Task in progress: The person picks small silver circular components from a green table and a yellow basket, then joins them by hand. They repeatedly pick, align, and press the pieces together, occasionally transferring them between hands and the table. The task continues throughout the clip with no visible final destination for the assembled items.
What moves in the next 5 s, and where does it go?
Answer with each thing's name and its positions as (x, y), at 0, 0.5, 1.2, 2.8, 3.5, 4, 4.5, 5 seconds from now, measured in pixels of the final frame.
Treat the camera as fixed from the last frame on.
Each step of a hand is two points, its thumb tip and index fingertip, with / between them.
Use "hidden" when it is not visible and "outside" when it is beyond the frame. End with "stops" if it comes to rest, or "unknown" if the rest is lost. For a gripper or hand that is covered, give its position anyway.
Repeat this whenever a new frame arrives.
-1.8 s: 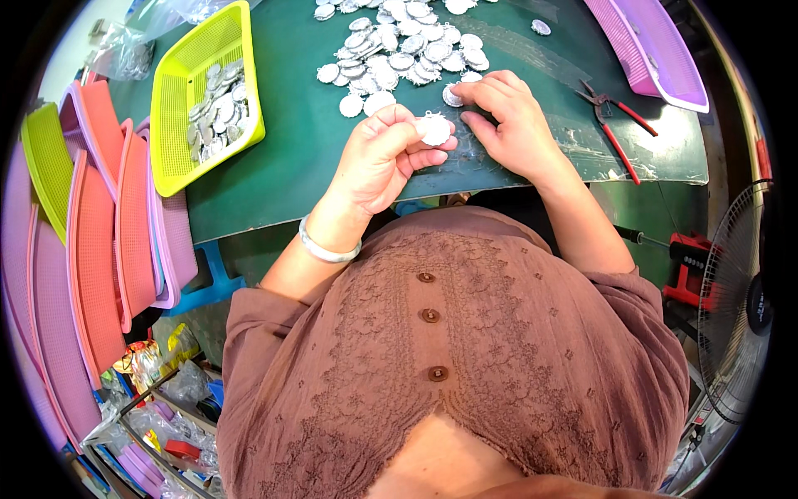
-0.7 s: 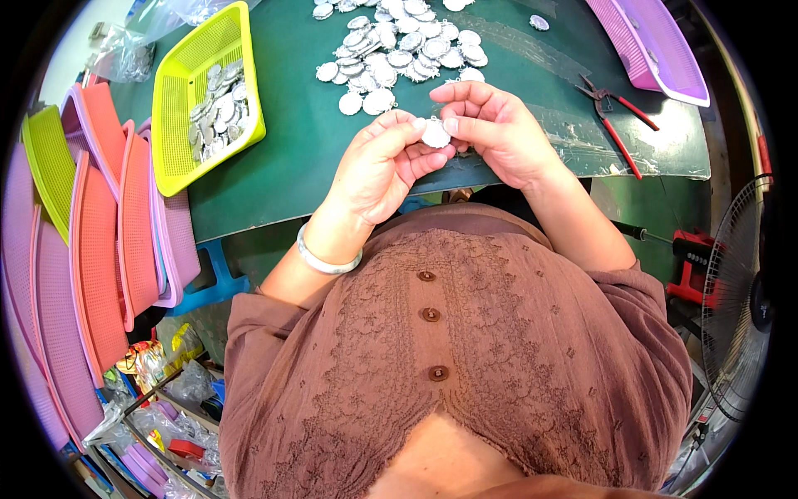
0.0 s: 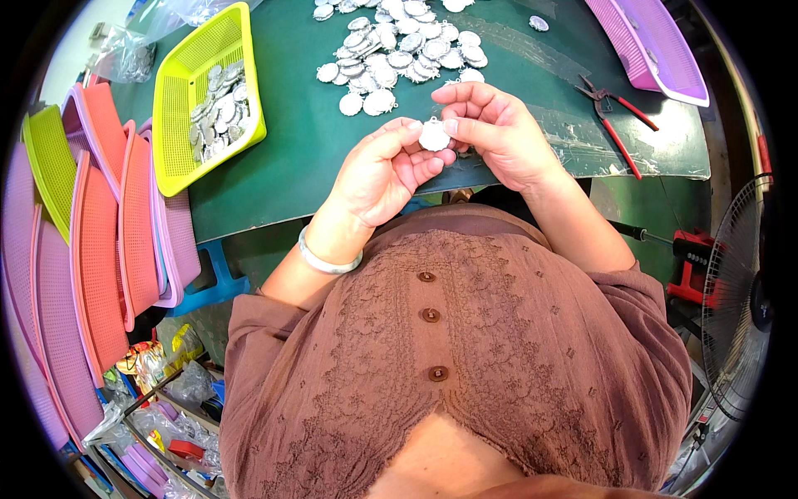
silver round pendant: (434, 135) (433, 136) (435, 135) (445, 85) (447, 108) (439, 117) (425, 126) (427, 136)
silver round pendant: hidden hidden hidden (500, 103) (500, 105) (501, 101) (501, 96) (491, 124)
silver round pendant: (471, 77) (471, 77) (471, 77) (471, 77) (471, 77) (471, 77) (464, 89) (448, 109)
left hand: (412, 124)/(426, 129) (410, 126)/(437, 131) (417, 125)/(428, 131) (429, 74)/(456, 85) (446, 104)/(448, 95) (404, 89)/(445, 98) (408, 96)/(438, 104) (428, 109)/(440, 106)
right hand: (451, 121)/(438, 99) (449, 123)/(438, 102) (450, 120)/(438, 98) (510, 86)/(491, 68) (505, 88)/(490, 71) (475, 88)/(474, 56) (473, 100)/(470, 60) (455, 124)/(455, 76)

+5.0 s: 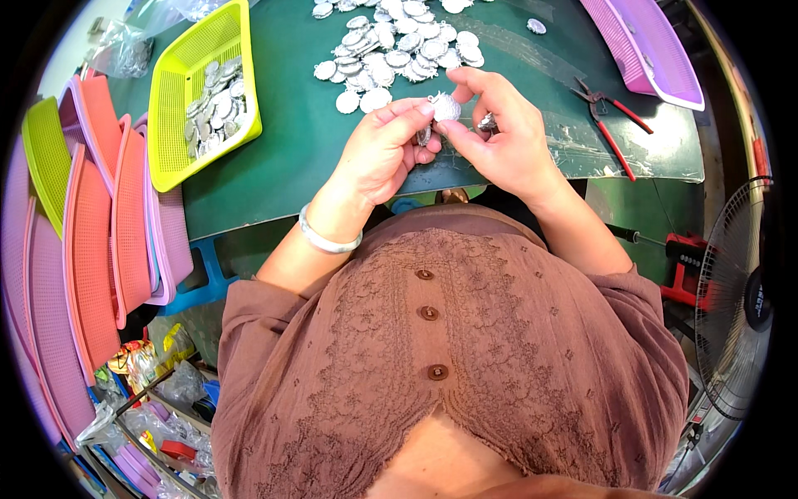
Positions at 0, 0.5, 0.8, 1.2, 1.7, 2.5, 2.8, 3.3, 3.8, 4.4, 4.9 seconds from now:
silver round pendant: (424, 135) (425, 136) (421, 132) (417, 133) (411, 139) (412, 144) (413, 147) (412, 148) (404, 144) (404, 148) hidden
silver round pendant: (445, 109) (440, 110) (439, 110) (432, 111) (424, 119) (418, 139) (420, 142) (422, 140) (415, 140) (415, 146) hidden
silver round pendant: hidden hidden hidden hidden (474, 95) (438, 111) (439, 115) (445, 105) (422, 120) (426, 124) hidden
silver round pendant: hidden hidden hidden (448, 76) (447, 93) stops
left hand: (425, 108)/(437, 106) (428, 103)/(444, 97) (416, 102)/(438, 100) (402, 99)/(429, 103) (393, 97)/(416, 109) (417, 105)/(432, 112) (418, 108)/(435, 116) (417, 109)/(433, 107) (401, 104)/(436, 105) (409, 112)/(438, 112) (445, 110)/(443, 103)
right hand: (452, 124)/(454, 75) (458, 111)/(455, 79) (476, 69)/(473, 39) (474, 91)/(460, 67) (468, 109)/(460, 65) (458, 111)/(454, 69) (457, 114)/(454, 78) (462, 105)/(464, 72) (463, 102)/(460, 71) (454, 108)/(446, 76) (486, 102)/(471, 80)

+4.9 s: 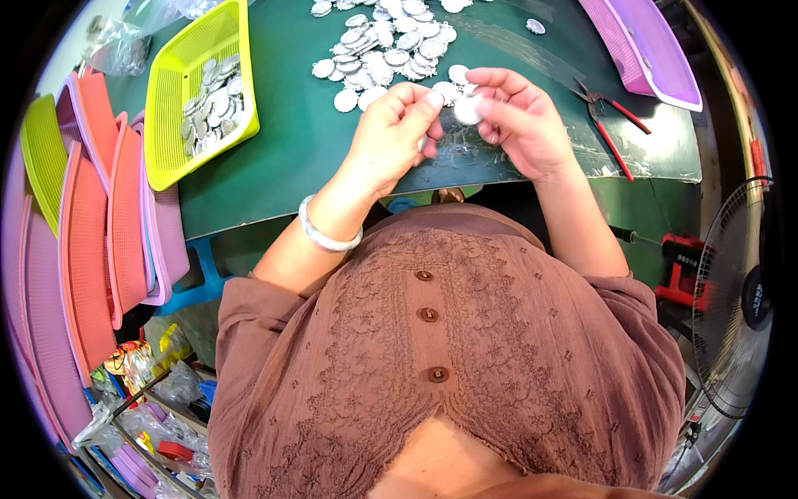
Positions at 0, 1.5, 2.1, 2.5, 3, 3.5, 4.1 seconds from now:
silver round pendant: (468, 110) (448, 110) (439, 109) (420, 109) (419, 139) hidden hidden
silver round pendant: hidden hidden hidden (474, 93) (471, 96) (449, 110) (444, 113)
left hand: (444, 109)/(441, 102) (419, 85)/(461, 123) (444, 113)/(443, 104) (431, 115)/(423, 95) (427, 110)/(432, 114) (430, 107)/(439, 118) (431, 102)/(444, 104)
right hand: (486, 101)/(470, 79) (470, 106)/(462, 82) (472, 106)/(467, 82) (471, 102)/(469, 62) (473, 106)/(476, 61) (467, 111)/(462, 74) (458, 114)/(461, 73)

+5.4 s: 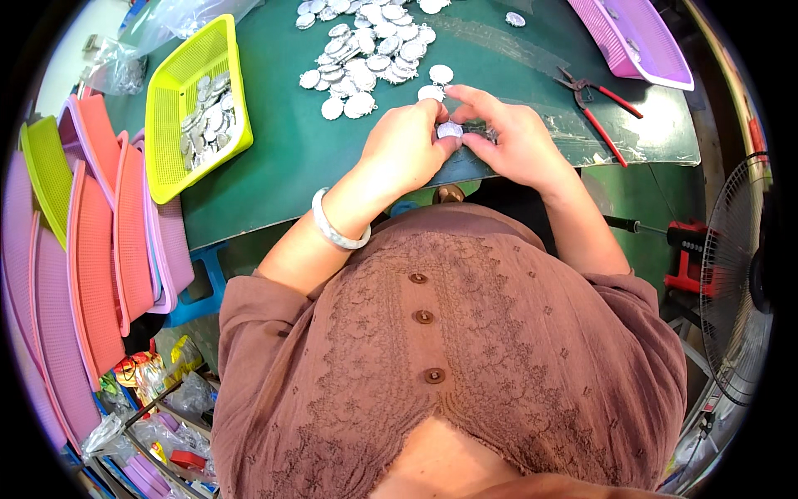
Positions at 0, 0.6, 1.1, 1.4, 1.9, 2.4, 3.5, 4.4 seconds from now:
silver round pendant: (450, 130) (389, 117) (398, 148) (401, 150) hidden hidden hidden hidden
silver round pendant: (430, 94) (430, 94) (419, 115) (419, 116) (413, 118) (399, 138) hidden hidden
silver round pendant: (440, 75) (440, 75) (440, 75) (440, 75) (440, 75) (440, 75) (438, 104) (420, 109)
left hand: (452, 141)/(439, 121) (399, 127)/(398, 115) (397, 108)/(420, 119) (395, 107)/(430, 122) (418, 122)/(414, 120) (401, 119)/(402, 122) (410, 117)/(415, 112) (405, 112)/(409, 113)
right hand: (468, 135)/(454, 92) (428, 111)/(428, 64) (432, 125)/(415, 61) (433, 132)/(416, 61) (437, 126)/(426, 67) (448, 79)/(435, 43) (439, 93)/(432, 68) (438, 102)/(434, 79)

